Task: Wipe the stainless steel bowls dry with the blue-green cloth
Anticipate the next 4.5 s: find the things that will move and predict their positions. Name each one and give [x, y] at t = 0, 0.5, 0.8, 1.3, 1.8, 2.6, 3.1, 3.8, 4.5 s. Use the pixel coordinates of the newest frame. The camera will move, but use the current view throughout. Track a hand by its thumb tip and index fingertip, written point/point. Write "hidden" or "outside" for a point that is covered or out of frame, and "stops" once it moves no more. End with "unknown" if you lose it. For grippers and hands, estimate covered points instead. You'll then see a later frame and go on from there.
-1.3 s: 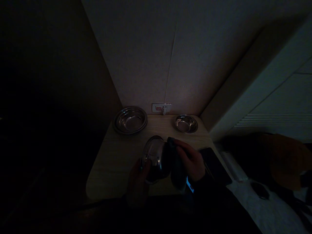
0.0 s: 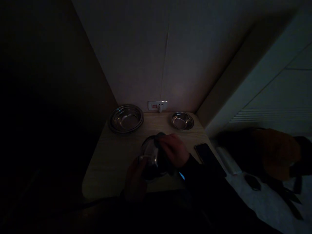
stainless steel bowl: [152, 157] [156, 158] [155, 157] [152, 157] [151, 157] [151, 167] [155, 159] [144, 161] [144, 160]
blue-green cloth: [163, 151] [183, 152] [183, 154] [176, 158] [166, 151] [156, 147] [171, 157] [177, 158] [162, 157]
left hand: [146, 156]/[149, 153] [137, 159]/[140, 156] [137, 159]/[139, 154] [144, 163]/[146, 156] [147, 166]/[149, 162] [155, 166]/[156, 170] [150, 169]/[150, 168] [128, 159]/[128, 153] [132, 154]/[138, 150]
right hand: [161, 147]/[155, 145] [186, 134]/[182, 133] [185, 137]/[181, 136] [182, 142]/[177, 139] [167, 156]/[160, 149] [157, 160]/[148, 157] [171, 141]/[165, 139] [181, 140]/[176, 137] [163, 159]/[158, 153]

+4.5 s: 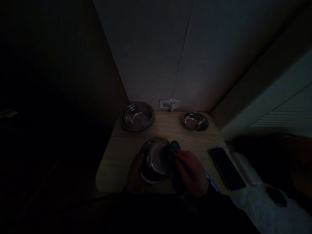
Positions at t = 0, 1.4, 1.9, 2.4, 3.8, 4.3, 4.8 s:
stainless steel bowl: [156, 160] [151, 161] [150, 163] [151, 162] [149, 164] hidden hidden
blue-green cloth: [175, 159] [160, 152] [159, 153] [162, 159] [157, 157] [161, 160] [171, 170]
left hand: [144, 153]/[149, 149] [146, 159]/[146, 155] [144, 156]/[146, 155] stops
right hand: [177, 161]/[171, 154] [150, 169]/[147, 166] [153, 170]/[149, 167] [159, 175]/[153, 173] [153, 178]/[149, 176] [158, 180]/[153, 178] [163, 188]/[157, 186]

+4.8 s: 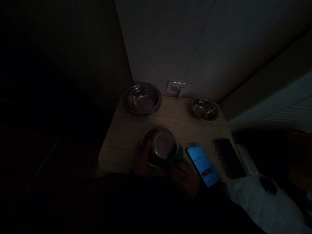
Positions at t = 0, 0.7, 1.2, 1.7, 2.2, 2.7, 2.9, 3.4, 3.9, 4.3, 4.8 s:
blue-green cloth: [177, 156] [174, 146] [168, 143] [172, 144] [169, 145] [169, 145] [170, 145] [166, 144] [177, 143] [176, 146] [176, 151]
right hand: [169, 173]/[162, 170] [171, 164]/[164, 160] [168, 162]/[161, 160] [172, 163]/[165, 159] [171, 163]/[164, 160] [171, 165]/[164, 162] [169, 165]/[163, 162] [163, 164]/[157, 162] [178, 152]/[173, 147] [178, 152]/[175, 147] [178, 154]/[175, 149]

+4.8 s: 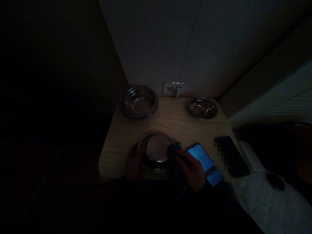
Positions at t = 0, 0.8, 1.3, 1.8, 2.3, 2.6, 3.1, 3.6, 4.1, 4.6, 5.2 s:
blue-green cloth: [175, 153] [169, 148] [166, 146] [166, 145] [167, 145] [168, 147] [162, 143] [168, 148] [162, 139] [167, 147] [174, 150]
right hand: [177, 156]/[173, 151] [167, 165]/[160, 161] [163, 160]/[158, 157] [163, 162]/[158, 159] [163, 162]/[159, 160] [163, 162]/[159, 159] [162, 162]/[158, 160] [162, 160]/[158, 158] [161, 158]/[157, 154] [163, 159]/[159, 156] [175, 161]/[171, 155]

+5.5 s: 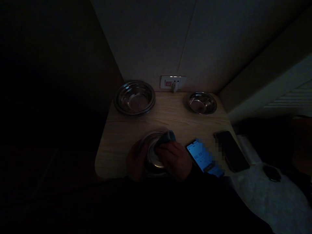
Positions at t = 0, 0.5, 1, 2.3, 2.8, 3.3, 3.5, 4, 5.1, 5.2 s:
blue-green cloth: [165, 138] [164, 133] [168, 134] [173, 139] [181, 149] [172, 142] [172, 139] [172, 138] [160, 136] [161, 141]
left hand: [147, 143]/[145, 141] [149, 145]/[146, 142] [153, 147]/[150, 142] unknown
right hand: [159, 157]/[154, 153] [155, 148]/[151, 146] [163, 147]/[157, 146] [176, 149]/[170, 144] [185, 146]/[180, 141] [167, 157]/[162, 152] [169, 152]/[164, 147] [172, 153]/[165, 147] [155, 152]/[150, 150] [153, 153]/[148, 151]

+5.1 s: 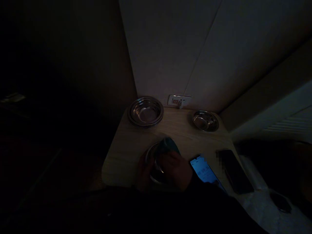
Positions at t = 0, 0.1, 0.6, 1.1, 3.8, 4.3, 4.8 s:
blue-green cloth: [167, 147] [167, 151] [166, 147] [167, 139] [170, 154] stops
right hand: [161, 161]/[156, 159] [160, 162]/[155, 160] [161, 158]/[156, 155] [165, 156]/[158, 154] [166, 164]/[161, 162] [164, 162]/[158, 161] [164, 162]/[158, 159]

